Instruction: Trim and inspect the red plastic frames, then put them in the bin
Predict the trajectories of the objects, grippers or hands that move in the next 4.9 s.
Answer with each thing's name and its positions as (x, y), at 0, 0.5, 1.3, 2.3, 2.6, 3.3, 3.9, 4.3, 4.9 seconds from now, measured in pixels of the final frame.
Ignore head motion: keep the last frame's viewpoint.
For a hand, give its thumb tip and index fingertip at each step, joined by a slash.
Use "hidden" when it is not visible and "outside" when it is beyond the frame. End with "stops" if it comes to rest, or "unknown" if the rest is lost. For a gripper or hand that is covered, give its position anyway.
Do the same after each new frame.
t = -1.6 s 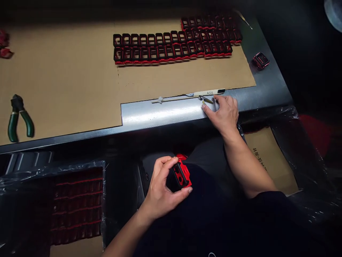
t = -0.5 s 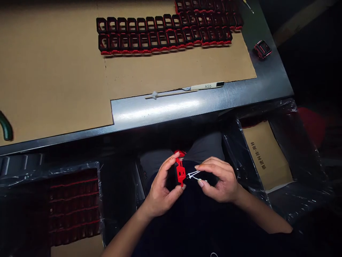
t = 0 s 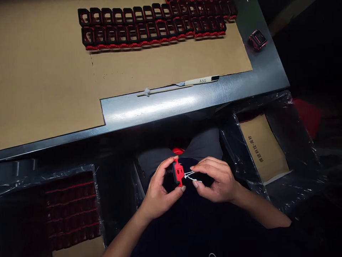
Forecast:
red and black plastic frame: (178, 172) (179, 173) (183, 177) (182, 177) (182, 176) (165, 185) (176, 188) (176, 189) (177, 191)
metal nail clipper: (191, 176) (192, 180) (195, 182) (195, 183) (194, 183) (196, 90) stops
left hand: (182, 183)/(175, 158) (183, 184)/(177, 159) (185, 188)/(183, 161) (190, 192)/(182, 161) (189, 192)/(180, 162) (175, 195)/(151, 171) (182, 195)/(169, 177) (183, 197)/(171, 179) (183, 199)/(172, 179)
right hand: (196, 180)/(190, 171) (195, 183)/(191, 179) (193, 188)/(194, 189) (194, 191)/(192, 192) (193, 191)/(190, 192) (188, 130)/(183, 128) (180, 184)/(180, 193) (181, 186)/(177, 193) (180, 189)/(179, 194)

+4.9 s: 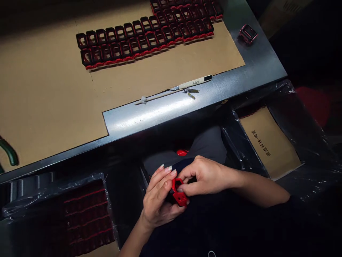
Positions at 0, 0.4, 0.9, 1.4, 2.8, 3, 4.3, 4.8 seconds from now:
red and black plastic frame: (179, 192) (180, 193) (180, 193) (171, 189) (193, 173) (189, 176) (159, 187) outside
left hand: (187, 200)/(172, 181) (187, 200)/(173, 180) (188, 200)/(171, 178) (181, 213)/(163, 171) (194, 189)/(179, 163) (193, 192)/(178, 164) (181, 200)/(162, 168) outside
right hand: (182, 189)/(182, 195) (188, 186)/(188, 195) (175, 178)/(189, 188) (182, 192)/(172, 190) (191, 175)/(181, 175) (189, 176)/(179, 178) (173, 182)/(165, 185) (161, 175)/(164, 173)

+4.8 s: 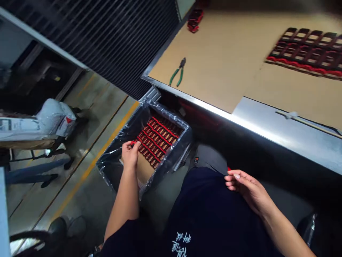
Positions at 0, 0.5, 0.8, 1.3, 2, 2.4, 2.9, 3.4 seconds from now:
red and black plastic frame: (133, 145) (148, 167) (154, 176) (152, 175) (152, 175) hidden hidden hidden
red and black plastic frame: (137, 141) (137, 141) (137, 141) (137, 141) (127, 140) (200, 170) (212, 177) (212, 178)
right hand: (235, 174)/(228, 173) (220, 164)/(220, 166) (204, 158)/(206, 160) (209, 159)/(211, 161) (210, 165)/(211, 166) (199, 190)/(199, 155) (210, 195)/(213, 162) (211, 195)/(213, 163)

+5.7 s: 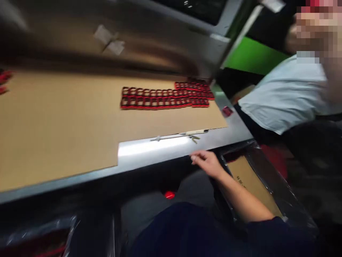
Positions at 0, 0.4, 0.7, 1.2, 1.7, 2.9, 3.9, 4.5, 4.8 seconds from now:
red and black plastic frame: hidden hidden hidden (168, 190) (171, 218) (169, 224) (167, 221) (172, 225) (175, 227)
red and black plastic frame: (227, 111) (227, 111) (229, 110) (174, 195) (181, 205) (181, 210) (177, 210) (181, 214) (184, 214)
right hand: (195, 155)/(192, 154) (226, 119)/(232, 110) (229, 111)/(229, 106) (173, 216)/(171, 182) (184, 233)/(174, 190) (189, 203)/(184, 214) (183, 226)/(182, 225) (191, 215)/(184, 210) (190, 214)/(188, 217)

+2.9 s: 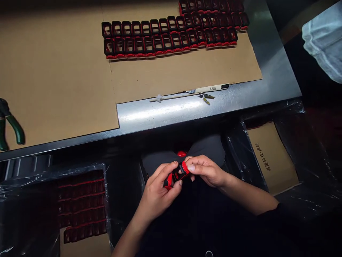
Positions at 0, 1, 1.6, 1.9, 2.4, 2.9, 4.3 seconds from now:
red and black plastic frame: (181, 171) (178, 170) (181, 174) (184, 175) (181, 177) (183, 175) (176, 175)
left hand: (178, 179)/(180, 164) (183, 180)/(172, 158) (181, 182)/(177, 163) (184, 184)/(178, 161) (186, 198)/(170, 161) (188, 190)/(169, 160) (179, 193)/(172, 161)
right hand: (187, 168)/(182, 176) (182, 184)/(181, 183) (190, 177)/(184, 172) (188, 176)/(188, 177) (189, 176)/(187, 176) (189, 177)/(188, 175) (206, 117)/(209, 108)

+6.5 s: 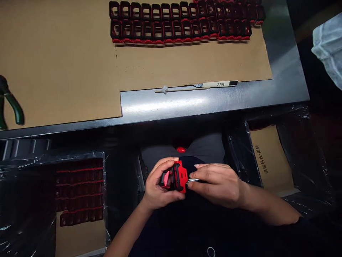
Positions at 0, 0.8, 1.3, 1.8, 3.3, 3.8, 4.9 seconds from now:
metal nail clipper: (193, 181) (210, 93) stops
red and black plastic frame: (167, 179) (169, 175) (173, 180) (174, 175) (182, 171) (154, 182) (140, 180)
red and black plastic frame: (180, 176) (178, 172) (184, 177) (185, 174) (191, 165) (162, 175) (156, 170)
left hand: (184, 201)/(174, 162) (169, 191)/(181, 157) (179, 197)/(192, 164) (176, 188)/(189, 169) (192, 180)/(190, 173) (164, 181)/(158, 165) (157, 177)/(141, 157)
right hand: (197, 186)/(190, 188) (187, 189)/(174, 155) (190, 187)/(179, 166) (192, 188)/(181, 166) (199, 168)/(184, 156) (163, 176)/(146, 159) (156, 161)/(156, 172)

